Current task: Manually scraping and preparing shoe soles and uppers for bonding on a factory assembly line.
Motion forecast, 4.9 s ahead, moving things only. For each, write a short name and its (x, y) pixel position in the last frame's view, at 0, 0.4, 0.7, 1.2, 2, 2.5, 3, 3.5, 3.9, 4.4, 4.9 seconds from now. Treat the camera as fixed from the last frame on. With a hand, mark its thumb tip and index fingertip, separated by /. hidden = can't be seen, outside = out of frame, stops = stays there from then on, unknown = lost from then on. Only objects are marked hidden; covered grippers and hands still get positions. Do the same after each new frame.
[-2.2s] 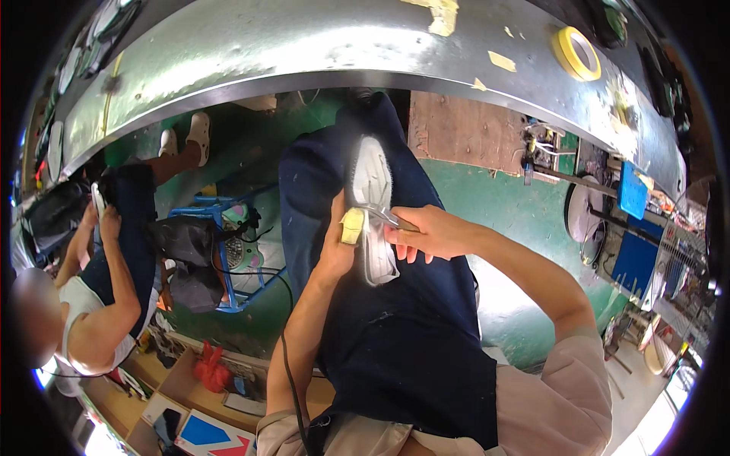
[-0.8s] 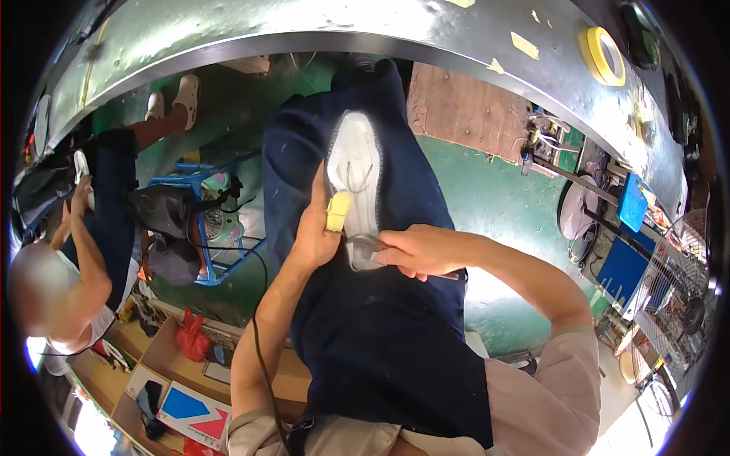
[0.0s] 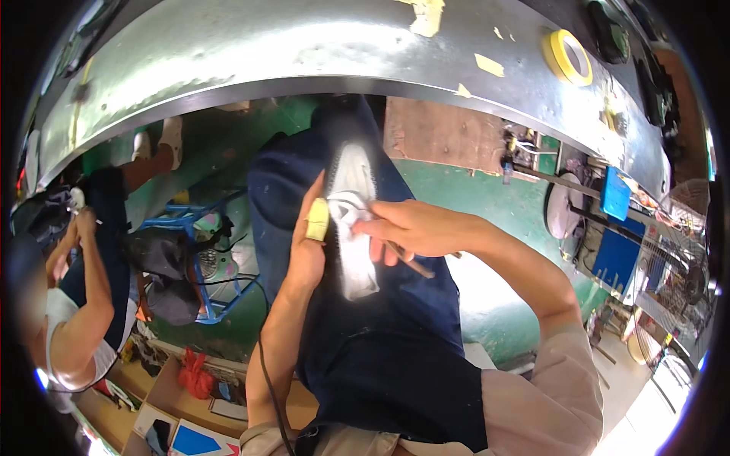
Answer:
metal lasting pliers: (374, 228) (364, 237) (398, 208) (355, 192) (535, 86) (544, 95) stops
black shoe on green last: (352, 219) (345, 224) (356, 218) (348, 217) (355, 229) (340, 224) (355, 126) outside stops
black shoe on green last: hidden hidden hidden hidden hidden hidden hidden hidden hidden outside (363, 245)
left hand: (321, 204)/(328, 176) (326, 208)/(328, 181) (331, 205)/(328, 183) (344, 212)/(321, 182) (293, 211)/(351, 213) (275, 221)/(339, 215) (243, 243)/(258, 181) (270, 218)/(268, 200) (249, 204)/(264, 195) (272, 200)/(274, 185) (321, 213)/(369, 208)
right hand: (366, 221)/(370, 235) (355, 227)/(358, 244) (394, 238)/(407, 235) (354, 205)/(371, 195) (534, 109)/(544, 82) (377, 283)/(355, 275) (337, 191)/(359, 134) outside unknown

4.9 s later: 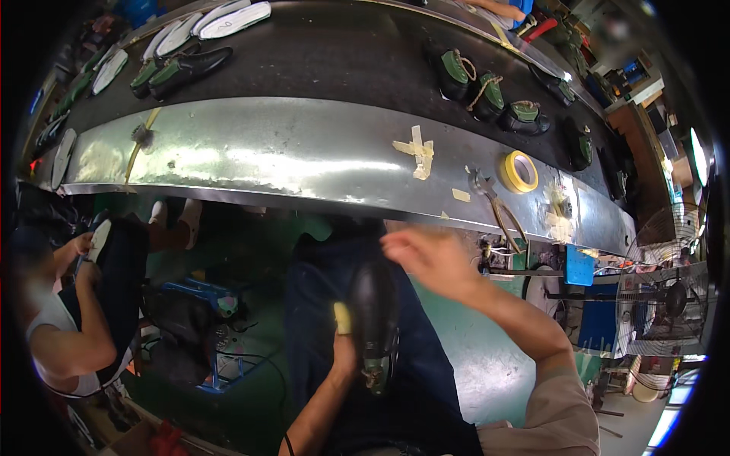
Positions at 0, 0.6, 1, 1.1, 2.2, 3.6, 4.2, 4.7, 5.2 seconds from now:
metal lasting pliers: (495, 205) (468, 251) (395, 311) (393, 301) (379, 306) (386, 341) (393, 318) (369, 307) (388, 352)
black shoe on green last: (374, 325) (371, 312) (378, 314) (378, 314) (383, 314) (375, 318) (375, 315) (369, 318) (378, 315)
left hand: (340, 303)/(375, 302) (351, 289)/(355, 254) (358, 295)/(359, 266) (357, 290)/(360, 265) (362, 268)/(374, 262) (346, 304)/(349, 281) (363, 311)/(348, 273) (354, 327)/(345, 277) (361, 329)/(342, 299)
right hand: (391, 253)/(393, 240) (462, 252)/(449, 254) (395, 306)/(379, 313) (390, 310)/(393, 312) (378, 318)/(385, 315) (393, 356)/(394, 348) (389, 323)/(393, 324) (373, 313)/(382, 305) (391, 358)/(405, 364)

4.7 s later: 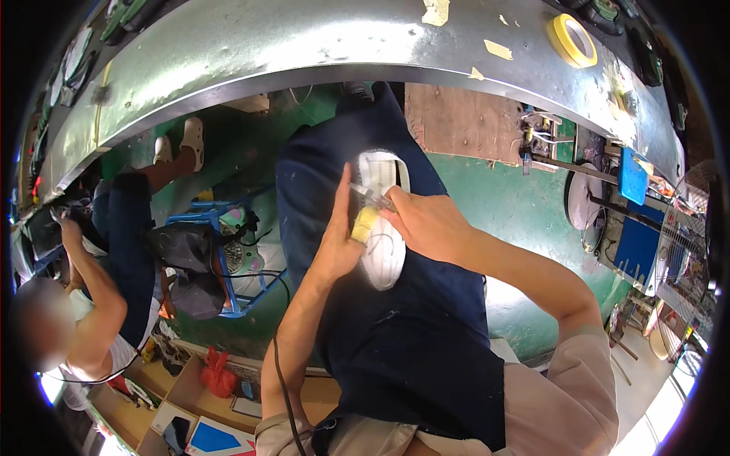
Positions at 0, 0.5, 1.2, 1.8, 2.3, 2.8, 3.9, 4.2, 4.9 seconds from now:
metal lasting pliers: (382, 204) (410, 263) (386, 240) (460, 210) (467, 220) (420, 244) (386, 229) (394, 255) (423, 266)
black shoe on green last: (382, 219) (393, 215) (387, 212) (383, 242) (374, 247) (391, 216) (367, 205) (376, 205) (380, 207)
left hand: (368, 230)/(350, 166) (376, 233)/(350, 195) (385, 259)/(352, 205) (401, 273)/(349, 216) (331, 237)/(375, 216) (357, 200)/(364, 176) (358, 212)/(343, 184) (363, 215)/(346, 182) (395, 254)/(342, 198)
right hand: (386, 213)/(399, 201) (412, 271)/(430, 278) (397, 251)/(409, 239) (416, 263)/(431, 214) (446, 227)/(441, 220) (424, 240)/(409, 243) (378, 229)/(389, 235) (401, 272)/(410, 255) (432, 290)/(445, 286)

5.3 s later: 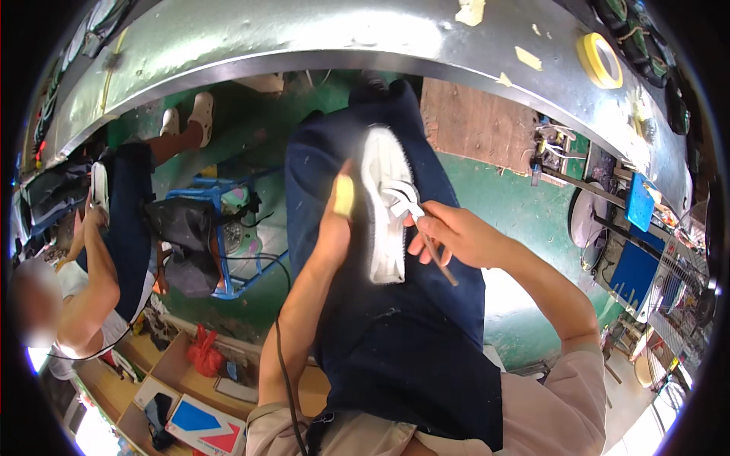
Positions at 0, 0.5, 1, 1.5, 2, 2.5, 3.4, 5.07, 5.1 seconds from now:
metal lasting pliers: (416, 222) (394, 212) (389, 177) (435, 185) (541, 64) stops
black shoe on green last: (386, 205) (381, 205) (381, 209) (372, 210) (367, 211) (435, 117) outside stops
left hand: (358, 187)/(354, 163) (357, 179)/(366, 164) (387, 193)/(371, 165) (325, 192)/(360, 185) (328, 180)/(373, 183) (343, 209)/(333, 155) (325, 159)/(334, 131) (292, 145)/(308, 134) (291, 145)/(308, 133)
right hand: (420, 217)/(413, 229) (394, 210)/(396, 222) (401, 185)/(405, 180) (433, 175)/(423, 182) (517, 97)/(519, 65) (494, 136)/(465, 110) (505, 18)/(509, 7) (479, 26)/outside (481, 26)/outside

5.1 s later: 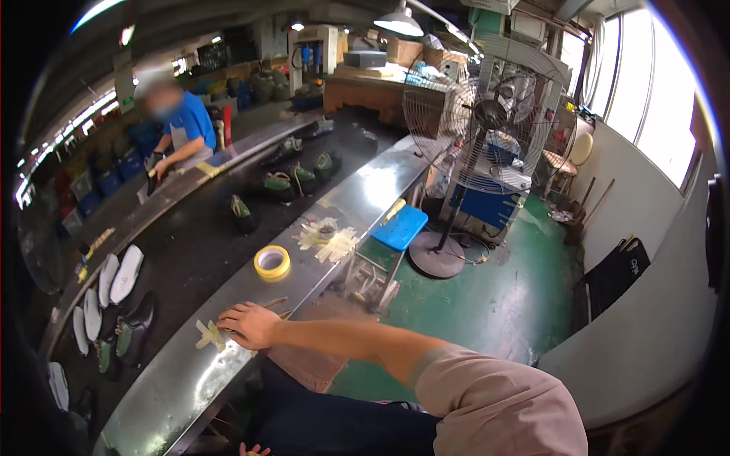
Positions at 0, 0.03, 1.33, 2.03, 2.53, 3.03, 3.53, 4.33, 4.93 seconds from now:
black shoe on green last: (91, 313) (91, 313) (91, 313) (91, 313) (91, 313) (91, 313) (97, 299) (292, 434) (319, 443)
left hand: (251, 450)/(253, 441) (251, 450)/(253, 440) outside/(252, 450) (258, 454)/(254, 445) outside/(259, 452) outside/(257, 445) outside/(248, 454) (270, 447)/(260, 433) (292, 442)/(289, 435)
right hand: (233, 338)/(220, 322) (233, 337)/(220, 322) (230, 338)/(220, 317) (235, 338)/(221, 319) (229, 320)/(217, 301) (122, 323)/(113, 314) (110, 308)/(102, 315) (252, 406)/(251, 402) (322, 429)/(295, 418)

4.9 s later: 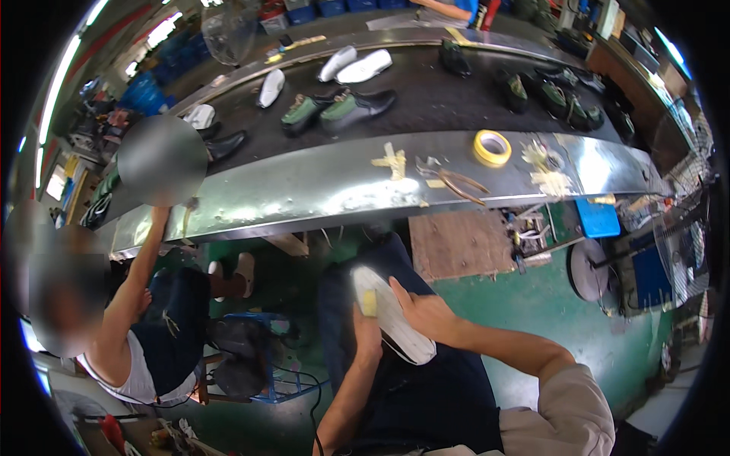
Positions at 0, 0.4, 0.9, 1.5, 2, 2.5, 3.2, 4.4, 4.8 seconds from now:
metal lasting pliers: (452, 180) (452, 180) (452, 180) (448, 169) (406, 302) (403, 300) (397, 299) (404, 313) (401, 305)
black shoe on green last: (391, 316) (386, 303) (381, 305) (377, 302) (381, 298) (379, 297) (376, 303) (387, 308) (393, 306)
left hand: (369, 295)/(370, 288) (353, 290)/(366, 287) (365, 305)/(380, 297) (334, 275)/(346, 260) (372, 280)/(363, 262) (372, 282)/(362, 262) (362, 285)/(351, 260) (373, 308)/(366, 286) (379, 307)/(367, 282)
right hand: (404, 307)/(396, 279) (418, 299)/(411, 297) (391, 312)/(404, 307) (448, 178)/(451, 161) (405, 296)/(399, 305) (399, 285)/(390, 302) (393, 301)/(404, 299) (416, 312)/(416, 308) (402, 311)/(411, 307)

